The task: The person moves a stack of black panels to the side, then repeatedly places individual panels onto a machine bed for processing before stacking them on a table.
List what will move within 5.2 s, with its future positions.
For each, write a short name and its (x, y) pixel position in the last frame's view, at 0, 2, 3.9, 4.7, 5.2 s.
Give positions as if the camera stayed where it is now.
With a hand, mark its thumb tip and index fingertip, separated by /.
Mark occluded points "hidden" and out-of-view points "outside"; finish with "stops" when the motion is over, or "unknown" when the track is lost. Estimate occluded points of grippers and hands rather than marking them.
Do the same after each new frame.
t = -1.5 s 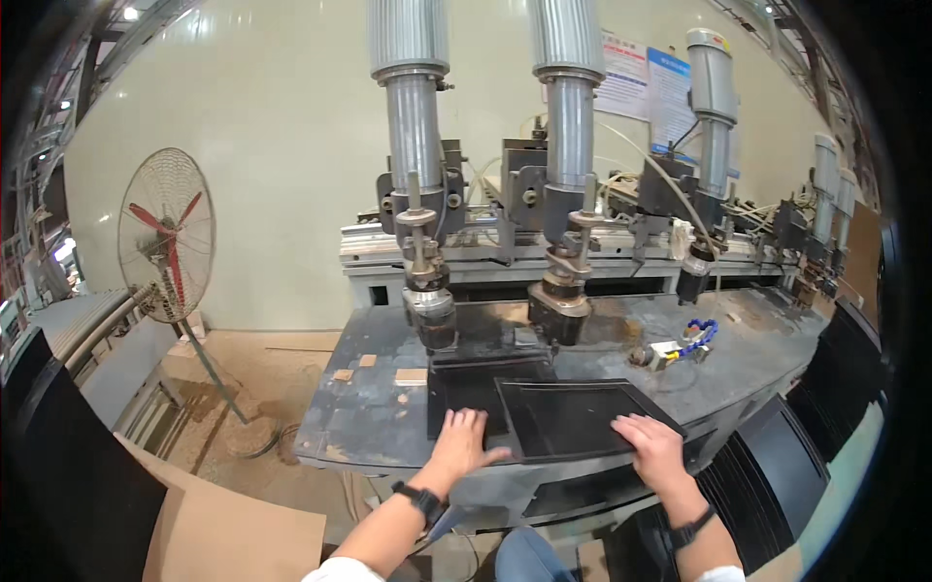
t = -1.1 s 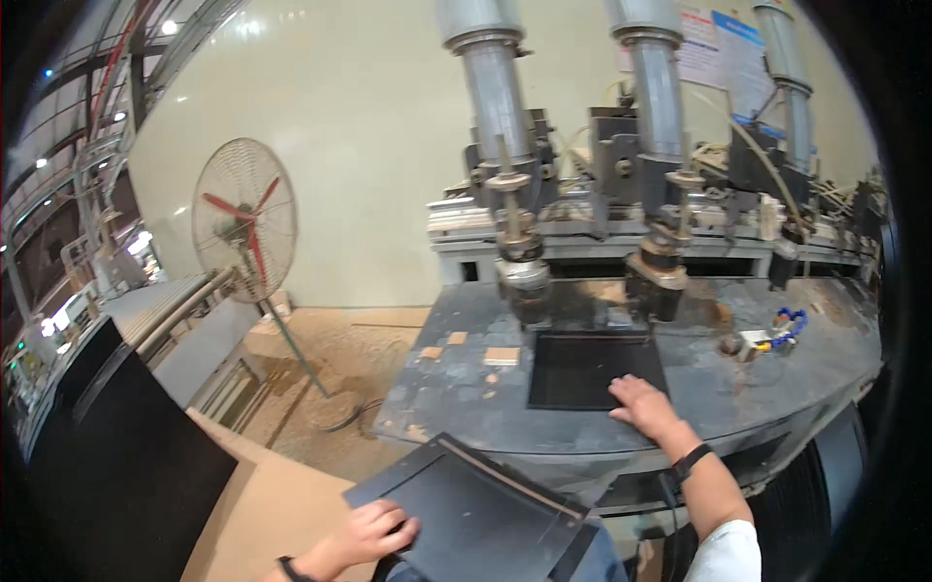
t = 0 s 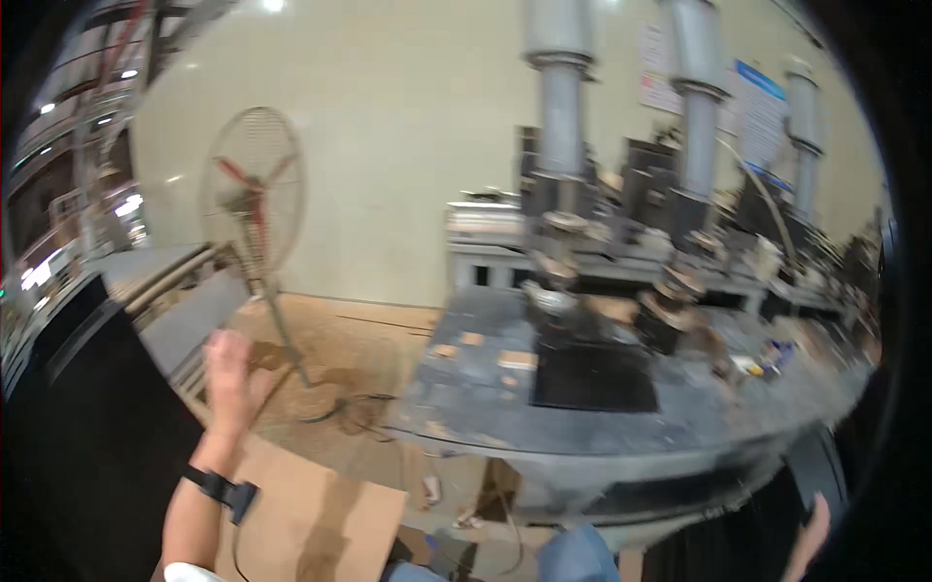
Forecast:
black panel: hidden (812, 480) (596, 378) (345, 490) (63, 329)
black panel: hidden hidden (804, 488) (591, 376) (591, 379)
left hand: (263, 382)/(244, 346) (331, 394)/(331, 359) (319, 375)/(323, 336) (276, 518)/(290, 504) (73, 343)/(63, 329)

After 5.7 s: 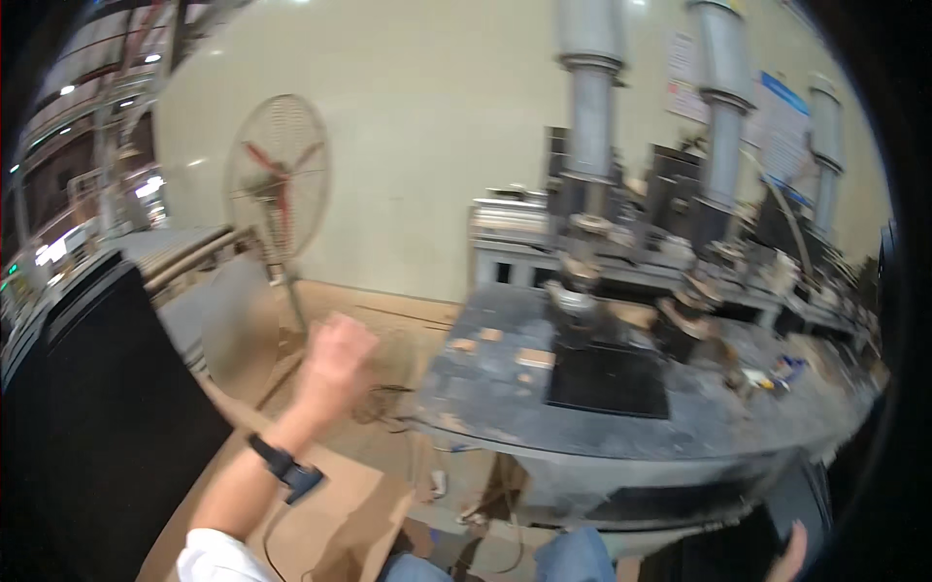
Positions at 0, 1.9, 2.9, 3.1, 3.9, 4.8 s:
black panel: (799, 509) (606, 383) (193, 379) (82, 281) (72, 279) hidden
black panel: hidden (786, 510) (606, 379) (597, 382) (608, 382) (549, 527)
black panel: hidden hidden hidden hidden (805, 521) (612, 397)
left hand: (365, 379)/(369, 341) (422, 383)/(434, 355) (177, 412)/(180, 395) (80, 295)/(84, 287) (210, 325)/(187, 292) (499, 567)/(526, 549)
right hand: (778, 545)/(790, 523) (778, 561)/(787, 536) (639, 421)/(637, 398) (638, 424)/(642, 387) unknown

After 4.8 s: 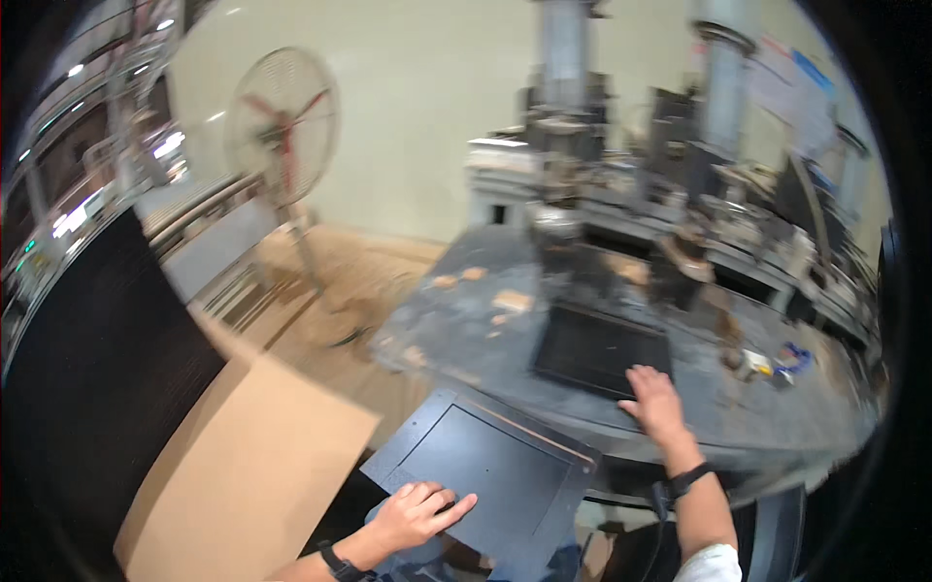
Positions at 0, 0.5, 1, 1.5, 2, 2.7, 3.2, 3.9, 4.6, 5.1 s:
black panel: (481, 473) (168, 467) (195, 452) (192, 460) (192, 460) hidden hidden hidden hidden hidden
black panel: (601, 352) (592, 318) (607, 327) (590, 333) (523, 450) (182, 454) (190, 450) (197, 459) hidden hidden
black panel: (778, 535) (763, 528) (749, 520) (734, 512) (617, 366) (598, 326) (603, 335) (559, 428) (184, 456) (196, 446)
black panel: hidden hidden hidden (771, 564) (771, 564) (771, 564) (771, 564) (632, 378) (593, 326) (606, 335)
left hand: (445, 510)/(473, 496) (192, 485)/(187, 464) (226, 474)/(205, 451) (593, 398)/(591, 359) (475, 484)/(494, 469) (194, 482)/(185, 460) (224, 472)/(203, 439) (512, 455)/(536, 440) (192, 487)/(182, 466) (221, 475)/(198, 446)
right hand: (631, 405)/(635, 376) (638, 364)/(636, 338) (744, 569)/(776, 553) (723, 579)/(739, 553) (628, 407)/(630, 382) (644, 384)/(648, 351) outside/(763, 577) (656, 412)/(654, 392) (633, 378)/(637, 346) outside/(763, 579)

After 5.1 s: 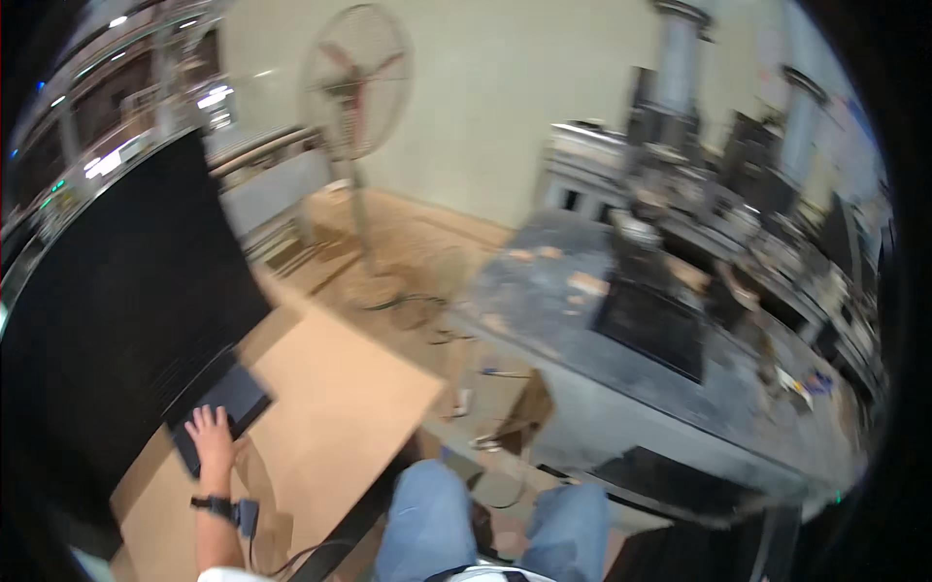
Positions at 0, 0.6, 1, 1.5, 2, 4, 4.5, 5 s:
black panel: (650, 329) (628, 338) (477, 478) (212, 413) hidden hidden hidden hidden
black panel: (779, 541) (709, 410) (652, 329) (647, 325) (207, 414) stops
black panel: hidden (792, 543) (792, 543) (787, 552) (784, 559) (651, 324) (630, 350) (305, 457)
black panel: hidden hidden hidden hidden hidden (758, 559) (727, 406) (647, 316)
left hand: (242, 442)/(219, 409) (633, 402)/(635, 362) (417, 491)/(436, 483) (217, 448)/(205, 424) (390, 393)/(393, 357) (392, 410)/(397, 368) (621, 410)/(627, 372) (277, 495)/(282, 477)
right hand: outside/(767, 579) (738, 468)/(737, 446) (661, 379)/(667, 358) (684, 386)/(691, 355) outside outside/(746, 581) (738, 455)/(735, 431) (666, 366)/(671, 343)

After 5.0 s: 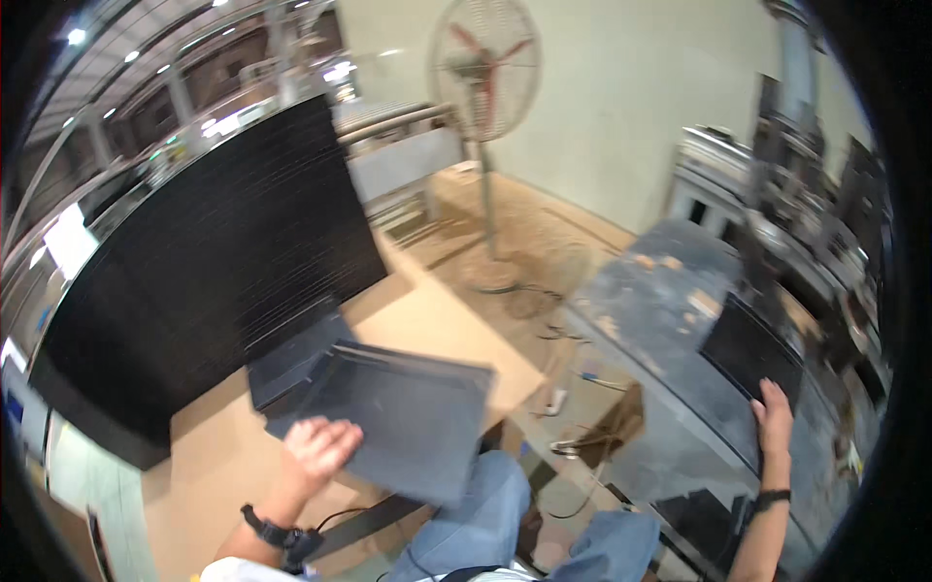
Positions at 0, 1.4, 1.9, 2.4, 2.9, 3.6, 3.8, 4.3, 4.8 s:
black panel: (386, 419) (302, 365) (302, 365) hidden hidden hidden hidden hidden hidden
black panel: (753, 349) (768, 386) (462, 442) (287, 350) (319, 373) (319, 373) (319, 373) hidden hidden
black panel: hidden (793, 488) (751, 355) (750, 359) (750, 359) (651, 461) (533, 477) (289, 352) (288, 348)
black panel: hidden hidden hidden hidden hidden (773, 405) (757, 368) (747, 356) (754, 359)
left hand: (345, 449)/(356, 433) (710, 443)/(723, 403) (381, 467)/(396, 453) (289, 385)/(282, 357) (495, 382)/(502, 354) (583, 470)/(607, 464) (449, 476)/(461, 472) (288, 390)/(279, 364) (447, 385)/(438, 348)
right hand: (758, 409)/(767, 384) (784, 558)/(795, 533) (747, 413)/(758, 392) (774, 459)/(792, 430) unknown

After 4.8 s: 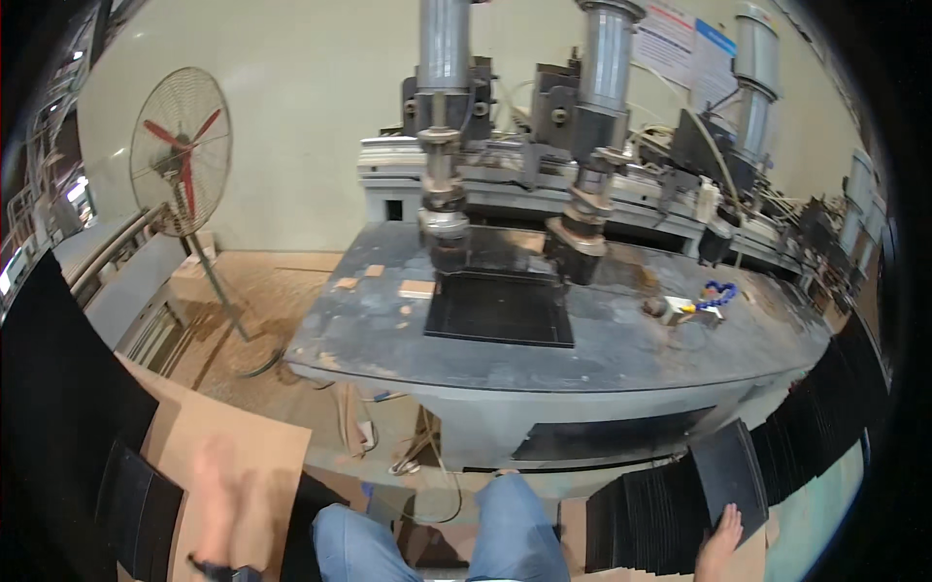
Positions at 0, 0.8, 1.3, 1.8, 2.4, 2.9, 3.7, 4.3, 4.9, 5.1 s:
black panel: (499, 308) (440, 453) (133, 531) (128, 505) (127, 514) (127, 514) hidden hidden hidden hidden
black panel: (728, 477) (522, 329) (501, 298) (497, 309) (491, 313) (357, 517) (117, 492) (111, 499) stops
black panel: hidden (731, 476) (729, 476) (727, 477) (691, 425) (504, 312) (506, 310) (496, 313) (270, 519) (136, 525)
black panel: hidden hidden hidden hidden (736, 490) (736, 490) (680, 482) (666, 423) (456, 314) (447, 326)
left hand: (244, 477)/(217, 449) (386, 487)/(400, 475) (153, 572)/(139, 554) (151, 527)/(124, 504) (509, 369)/(485, 328) (306, 552)/(312, 540) (141, 520)/(118, 497) (504, 365)/(481, 324) (242, 563)/(245, 551) (151, 570)/(141, 551)
right hand: (707, 537)/(730, 507) (561, 366)/(556, 344) (545, 344)/(542, 315) (696, 514)/(728, 476) (716, 489)/(718, 462) (537, 360)/(533, 336) (681, 469)/(710, 438) (698, 483)/(696, 462) (534, 348)/(531, 326) (545, 341)/(541, 318)

